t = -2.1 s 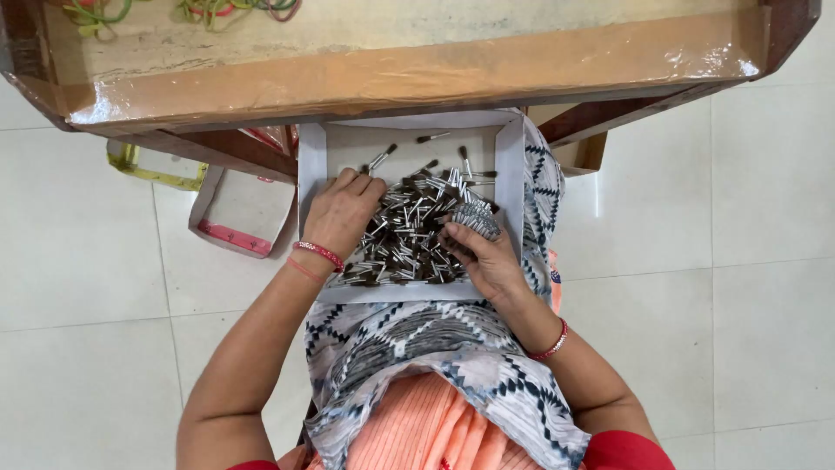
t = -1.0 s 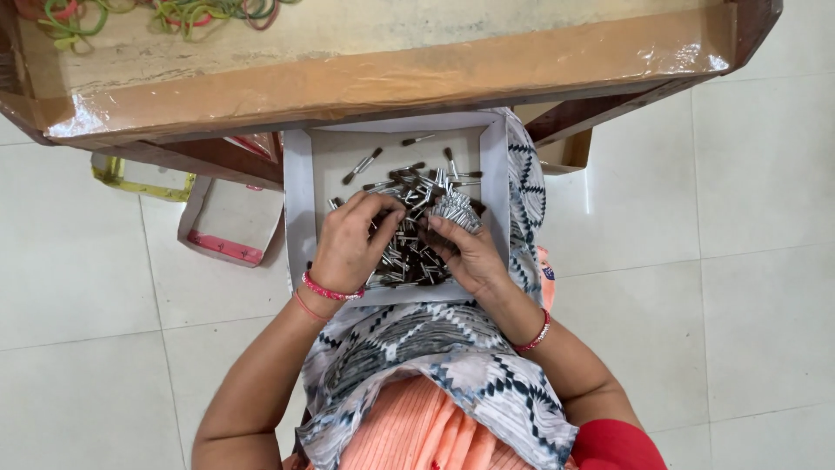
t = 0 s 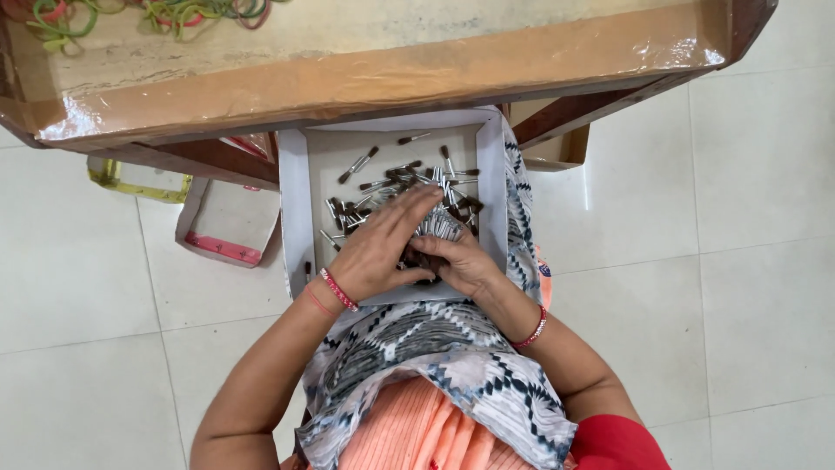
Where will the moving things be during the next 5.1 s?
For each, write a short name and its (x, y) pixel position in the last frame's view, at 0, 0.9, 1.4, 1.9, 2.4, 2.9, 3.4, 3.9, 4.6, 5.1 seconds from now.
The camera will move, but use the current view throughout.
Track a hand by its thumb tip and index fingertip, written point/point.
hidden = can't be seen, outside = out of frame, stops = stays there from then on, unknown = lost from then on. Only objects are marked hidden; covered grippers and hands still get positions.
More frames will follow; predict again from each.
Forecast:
bundle of small metal-stemmed brushes: (440, 227) (445, 221) (441, 216) (433, 218) (433, 221) (434, 230) (439, 248) (438, 243) (463, 215) (477, 219)
left hand: (428, 270)/(433, 195) (351, 185)/(352, 170) (324, 220)/(340, 212) (402, 232)/(398, 222) (393, 226)/(396, 211) (423, 262)/(441, 205) (431, 280)/(455, 234) (379, 223)/(378, 203) (384, 256)/(387, 242) (405, 269)/(414, 257)
right hand: (422, 242)/(419, 217) (425, 232)/(428, 217) (427, 224)/(426, 215) (416, 226)/(416, 213) (415, 234)/(413, 217) (418, 246)/(415, 223) (415, 261)/(411, 234) (422, 263)/(420, 245) (448, 223)/(449, 211) (458, 228)/(461, 213)

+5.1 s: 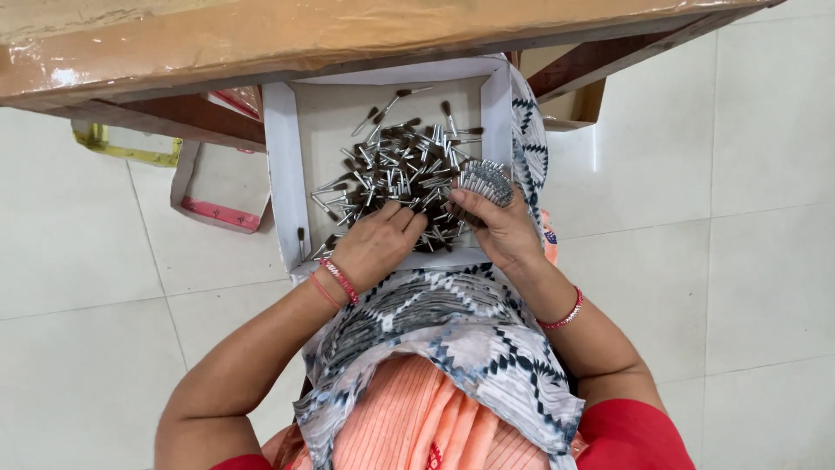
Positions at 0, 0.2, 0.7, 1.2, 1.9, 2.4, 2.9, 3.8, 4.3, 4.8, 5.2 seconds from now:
bundle of small metal-stemmed brushes: (483, 184) (473, 194) (443, 194) (454, 185) (447, 192) (447, 187) (449, 187) (438, 224) (521, 186) (494, 180) (526, 175)
left hand: (405, 237)/(414, 225) (398, 213)/(406, 191) (415, 231)/(428, 210) (420, 201)/(416, 185) (428, 177)/(430, 153) (421, 186)/(423, 172) (415, 164)/(418, 152) (430, 261)/(462, 205) (445, 183)/(462, 171) (474, 208)/(490, 194) (434, 211)/(447, 195)
right hand: (462, 194)/(466, 177) (457, 205)/(458, 185) (434, 202)/(429, 195) (436, 195)/(436, 179) (427, 210)/(430, 184) (428, 203)/(425, 186) (432, 202)/(431, 182) (410, 238)/(403, 217) (496, 201)/(497, 177) (492, 183)/(479, 178) (508, 184)/(505, 168)

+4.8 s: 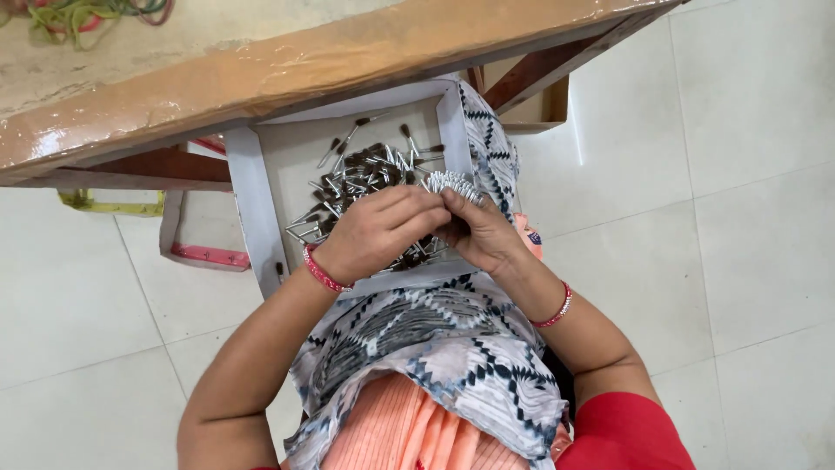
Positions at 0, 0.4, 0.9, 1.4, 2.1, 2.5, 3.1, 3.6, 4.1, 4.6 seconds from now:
bundle of small metal-stemmed brushes: (451, 191) (486, 182) (471, 185) (462, 192) (465, 185) (454, 186) (442, 200) (423, 200) (421, 208) (416, 211)
left hand: (429, 221)/(441, 206) (404, 227)/(414, 210) (421, 227)/(422, 201) (406, 202)/(412, 182) (392, 214)/(393, 199) (400, 235)/(382, 222) (376, 221)/(367, 216) (381, 224)/(376, 198) (368, 219)/(370, 190) (363, 205)/(356, 182)
right hand: (455, 193)/(444, 189) (469, 192)/(466, 177) (451, 200)/(453, 181) (446, 205)/(448, 185) (447, 198)/(450, 181) (431, 199)/(437, 182) (421, 214)/(427, 191) (407, 217)/(405, 199) (401, 228)/(401, 197) (402, 237)/(400, 207)

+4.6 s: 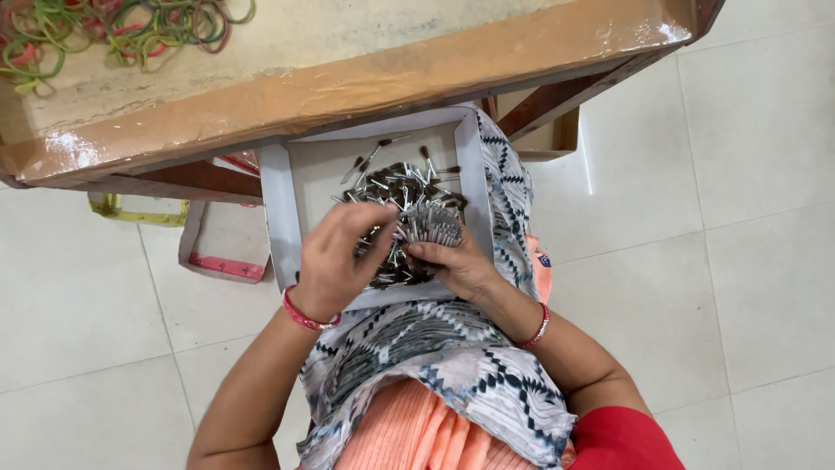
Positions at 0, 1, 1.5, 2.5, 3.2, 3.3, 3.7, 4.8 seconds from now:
bundle of small metal-stemmed brushes: (432, 227) (431, 222) (431, 225) (425, 225) (451, 201) (438, 209) (440, 231) (434, 255)
left hand: (387, 218)/(382, 198) (397, 224)/(401, 205) (408, 228)/(414, 208) (395, 205)/(393, 191) (393, 238)/(387, 229) (400, 241)/(396, 232) (430, 269)/(433, 200) (438, 304)/(456, 256)
right hand: (418, 251)/(416, 223) (415, 243)/(414, 222) (413, 248)/(411, 226) (411, 247)/(407, 223) (441, 210)/(430, 199) (428, 223)/(420, 208) (418, 248)/(416, 218) (416, 275)/(410, 244)

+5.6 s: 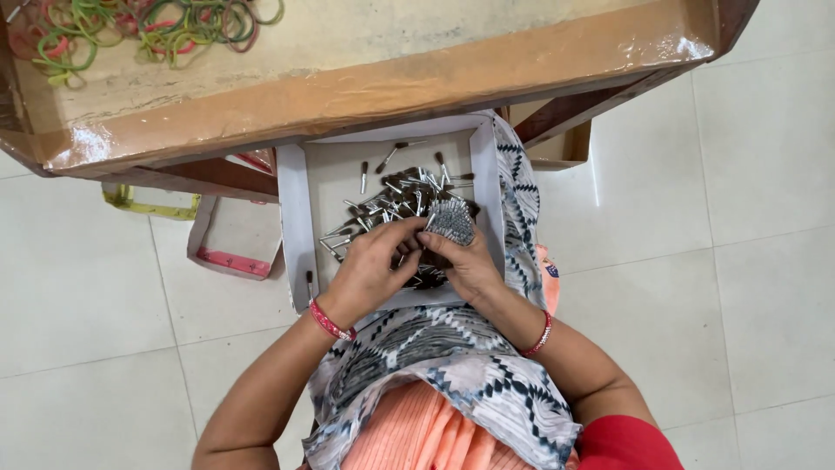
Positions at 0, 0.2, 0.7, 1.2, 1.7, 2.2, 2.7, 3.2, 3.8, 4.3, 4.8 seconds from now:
bundle of small metal-stemmed brushes: (449, 223) (461, 223) (466, 221) (457, 214) (454, 217) (448, 220) (449, 237) (441, 258) (445, 253) (470, 229) (453, 216)
left hand: (416, 255)/(421, 224) (388, 185)/(389, 174) (398, 200)/(399, 184) (421, 229)/(423, 202) (397, 201)/(394, 192) (439, 251)/(433, 192) (441, 279)/(466, 219) (448, 301)/(469, 252) (430, 217)/(441, 201) (405, 199)/(405, 189) (424, 237)/(416, 219)
right hand: (428, 237)/(432, 220) (442, 237)/(444, 220) (445, 232)/(452, 210) (440, 230)/(441, 208) (440, 237)/(441, 213) (436, 237)/(434, 215) (426, 255)/(423, 222) (430, 283)/(424, 250) (429, 277)/(427, 250) (450, 243)/(456, 222) (428, 229)/(445, 205)

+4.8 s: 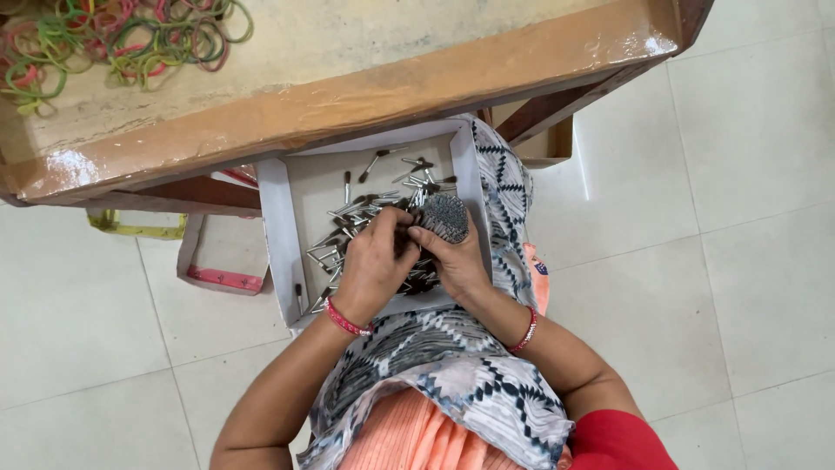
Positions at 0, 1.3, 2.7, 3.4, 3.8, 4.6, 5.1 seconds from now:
bundle of small metal-stemmed brushes: (442, 218) (445, 207) (457, 241) (461, 224) (461, 223) (461, 212) (469, 218)
left hand: (414, 240)/(404, 222) (416, 245)/(416, 233) (434, 193)/(453, 176) (410, 170)/(418, 160) (414, 173)/(418, 160) (429, 223)/(437, 194) (404, 192)/(415, 172)
right hand: (418, 232)/(434, 207) (435, 217)/(434, 209) (441, 258)/(442, 238) (443, 237)/(447, 219) (446, 237)/(450, 218) (441, 222)/(452, 202) (449, 227)/(451, 213)

